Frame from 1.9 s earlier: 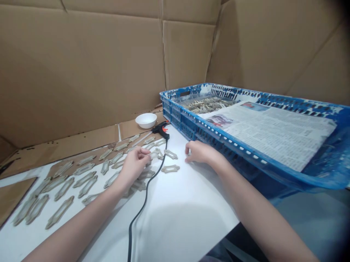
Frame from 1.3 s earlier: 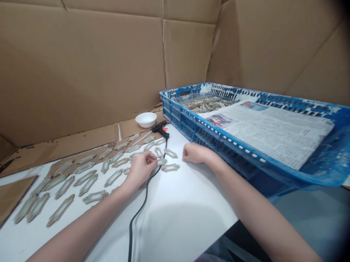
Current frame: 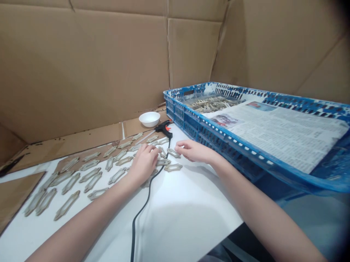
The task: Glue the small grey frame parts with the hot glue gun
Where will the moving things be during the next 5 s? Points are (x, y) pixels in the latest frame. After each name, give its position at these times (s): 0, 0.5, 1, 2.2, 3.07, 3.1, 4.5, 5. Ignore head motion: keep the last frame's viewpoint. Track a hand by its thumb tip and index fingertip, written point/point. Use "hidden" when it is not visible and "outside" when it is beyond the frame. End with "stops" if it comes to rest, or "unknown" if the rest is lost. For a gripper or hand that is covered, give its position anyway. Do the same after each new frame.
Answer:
small grey frame part: (162, 154) (164, 151) (165, 154) (163, 144) (165, 141) (165, 141) (168, 150) (181, 144)
left hand: (157, 155)/(163, 153) (161, 151)/(165, 150) (167, 158)/(170, 152) (162, 147)/(166, 147) (165, 143)/(163, 141) (164, 143)/(163, 141) (166, 154)/(166, 150) (167, 159)/(167, 156)
right hand: (175, 149)/(181, 155) (178, 142)/(179, 149) (172, 154)/(177, 160) (180, 143)/(178, 140) (176, 140)/(173, 146) (176, 140)/(173, 146) (169, 152)/(171, 147) (183, 147)/(187, 146)

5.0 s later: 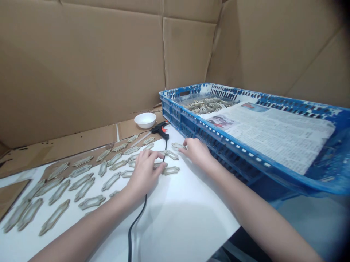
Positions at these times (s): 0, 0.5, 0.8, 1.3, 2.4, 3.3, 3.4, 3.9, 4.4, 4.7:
small grey frame part: hidden hidden hidden (146, 180) hidden (114, 180) (114, 177) (115, 175) (116, 180) (114, 180)
left hand: (163, 163)/(164, 159) (155, 154)/(157, 155) (148, 150)/(150, 151) (146, 175)/(153, 173) (133, 193)/(129, 199) (111, 181)/(114, 184) (110, 180)/(112, 176) (115, 180)/(114, 172) (117, 185)/(115, 177) (116, 182)/(115, 177)
right hand: (180, 149)/(184, 147) (173, 158)/(176, 155) (177, 152)/(179, 150) (152, 182)/(153, 179) (126, 166)/(133, 182) (117, 173)/(124, 176) (118, 170)/(125, 175) (121, 171)/(126, 175) (125, 173)/(131, 174) (121, 157)/(135, 161)

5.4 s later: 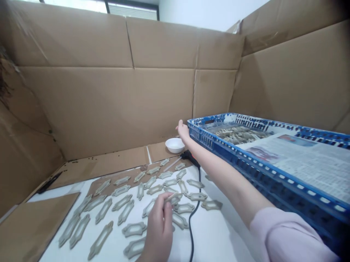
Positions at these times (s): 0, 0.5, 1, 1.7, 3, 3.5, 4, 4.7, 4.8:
black and orange hot glue gun: (188, 156) (188, 156) (189, 155) (188, 142) (198, 138) (196, 144) (197, 147) stops
small grey frame part: (174, 198) (175, 200) (160, 194) (159, 195) (208, 251) stops
left hand: (171, 202)/(175, 198) (173, 202)/(176, 201) (160, 200)/(159, 187) (160, 200)/(160, 192) (200, 241)/(206, 242) (198, 238)/(203, 238) (198, 240)/(202, 235) (194, 233)/(196, 226) (194, 231)/(195, 223)
right hand: (176, 123)/(175, 128) (176, 136)/(177, 135) (188, 160)/(190, 156) (192, 148)/(193, 143) (195, 142)/(195, 143) (194, 149)/(196, 147) (195, 153)/(198, 151) (200, 180)/(194, 172) (196, 177)/(194, 172)

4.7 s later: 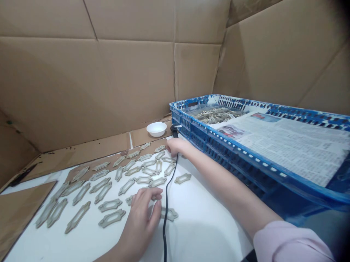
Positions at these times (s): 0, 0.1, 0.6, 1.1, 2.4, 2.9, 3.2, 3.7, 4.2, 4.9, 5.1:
right hand: (175, 159)/(171, 153) (173, 157)/(172, 153) (167, 154)/(169, 151) (168, 159)/(167, 158) (171, 158)/(169, 157) (171, 160)/(169, 157) (170, 163)/(168, 158) (172, 163)/(168, 158) (171, 158)/(172, 155) (175, 147)/(178, 142) (173, 142)/(177, 136)

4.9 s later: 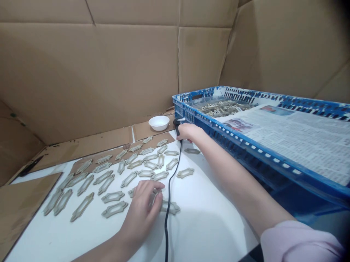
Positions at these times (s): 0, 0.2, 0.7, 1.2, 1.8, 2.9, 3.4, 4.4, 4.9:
black and orange hot glue gun: (177, 124) (178, 124) (177, 124) (175, 119) (148, 128) (138, 178) (133, 190) stops
small grey frame part: (53, 202) (53, 202) (53, 202) (53, 202) (48, 207) (94, 185) (99, 190) stops
left hand: (159, 193)/(163, 191) (159, 194)/(163, 192) (154, 196)/(163, 195) (153, 205)/(165, 201) (32, 193)/(37, 203) (94, 189)/(98, 186) (98, 192)/(97, 179) stops
right hand: (177, 140)/(181, 135) (176, 135)/(180, 129) (175, 133)/(177, 131) (173, 124)/(176, 124) (148, 129)/(149, 139) (140, 185)/(137, 177) (141, 189)/(136, 185) (137, 191)/(145, 186) (140, 187)/(135, 185)

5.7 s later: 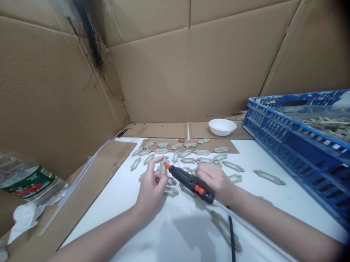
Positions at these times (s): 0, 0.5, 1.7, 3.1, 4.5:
black and orange hot glue gun: (191, 183) (190, 184) (211, 146) (206, 152) hidden
small grey frame part: (226, 230) (226, 230) (226, 230) (209, 206) (222, 211)
small grey frame part: (163, 167) (163, 167) (191, 204) (202, 217) (293, 226)
left hand: (167, 171)/(165, 160) (168, 170)/(165, 160) (191, 209)/(198, 207) (195, 217)/(213, 212) (267, 225)/(296, 224)
right hand: (198, 181)/(197, 185) (198, 183)/(200, 189) (216, 152)/(202, 162) (208, 158)/(200, 166) unknown

